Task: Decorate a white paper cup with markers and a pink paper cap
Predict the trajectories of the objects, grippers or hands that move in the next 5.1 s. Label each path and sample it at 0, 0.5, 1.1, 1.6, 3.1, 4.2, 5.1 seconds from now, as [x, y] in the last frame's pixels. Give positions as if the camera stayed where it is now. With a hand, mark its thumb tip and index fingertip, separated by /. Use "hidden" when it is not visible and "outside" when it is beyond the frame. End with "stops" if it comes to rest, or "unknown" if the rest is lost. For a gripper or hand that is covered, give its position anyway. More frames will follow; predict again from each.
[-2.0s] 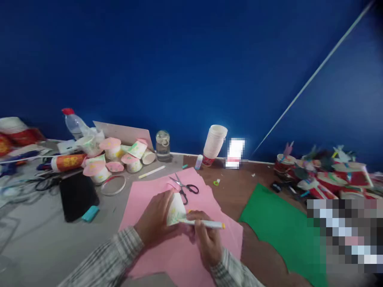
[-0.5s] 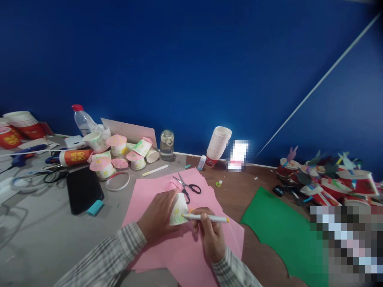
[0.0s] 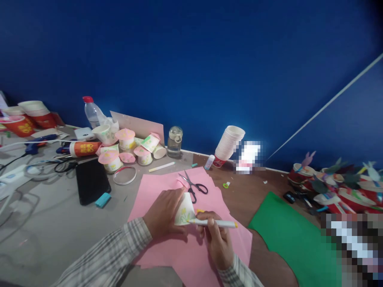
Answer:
left hand: [189, 240]/[187, 189] [191, 238]/[187, 188] [192, 235]/[188, 189] [193, 233]/[188, 190] [192, 230]/[188, 190] stops

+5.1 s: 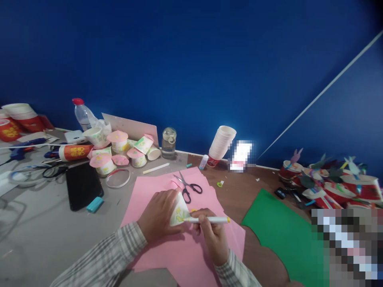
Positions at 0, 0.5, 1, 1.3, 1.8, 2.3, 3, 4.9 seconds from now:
white paper cup with green and yellow drawings: [179, 211] [179, 212] [179, 212] [180, 211] [179, 211] [177, 204] [177, 204] [179, 207]
white marker with yellow end: [207, 220] [205, 219] [203, 220] [203, 219] [204, 219] [216, 214] [199, 218] hidden
left hand: [187, 230]/[182, 190] [186, 232]/[182, 191] [186, 231]/[182, 191] [187, 231]/[182, 191] [186, 230]/[181, 190] [184, 219]/[176, 185] unknown
right hand: [201, 215]/[193, 217] [200, 213]/[193, 218] [197, 216]/[191, 219] [198, 215]/[191, 217] [200, 214]/[193, 215] [208, 208]/[205, 198] [188, 222]/[190, 205] unknown

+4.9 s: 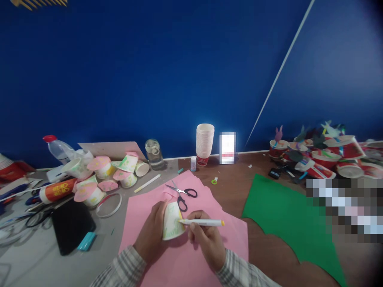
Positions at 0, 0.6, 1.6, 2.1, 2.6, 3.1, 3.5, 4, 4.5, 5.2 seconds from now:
left hand: [178, 227]/[168, 199] [179, 227]/[167, 200] [178, 225]/[168, 203] [178, 228]/[174, 207] [177, 226]/[171, 203] [179, 226]/[169, 201] stops

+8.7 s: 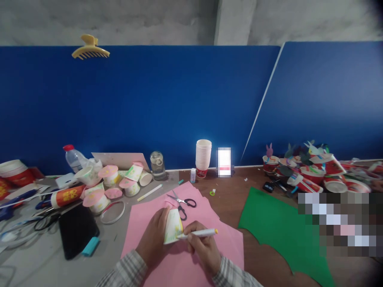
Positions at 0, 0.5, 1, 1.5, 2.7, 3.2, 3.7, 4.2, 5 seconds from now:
white marker with yellow end: [198, 234] [198, 232] [198, 231] [200, 230] [199, 229] [200, 227] [200, 231] [205, 229] [208, 228]
right hand: [188, 233]/[186, 235] [188, 232]/[186, 234] [187, 231]/[186, 231] [190, 229]/[188, 232] [190, 228]/[188, 232] [190, 225]/[189, 231] [191, 229]/[188, 232] [193, 226]/[191, 215] [203, 223]/[194, 212]

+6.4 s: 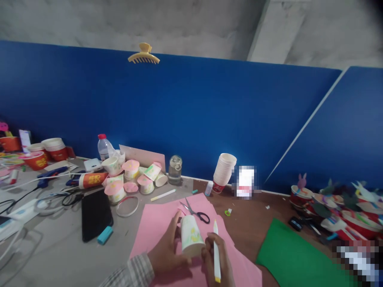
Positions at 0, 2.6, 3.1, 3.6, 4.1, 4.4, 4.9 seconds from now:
white marker with yellow end: [217, 252] [220, 257] [218, 256] [218, 256] [217, 256] [215, 262] [218, 257]
left hand: [194, 261]/[180, 210] [193, 247]/[187, 218] [194, 250]/[189, 221] stops
right hand: [203, 249]/[208, 237] [214, 252]/[205, 242] [208, 247]/[203, 244] [208, 247]/[203, 244] [207, 248]/[202, 245] [204, 255]/[201, 253] [208, 248]/[203, 245]

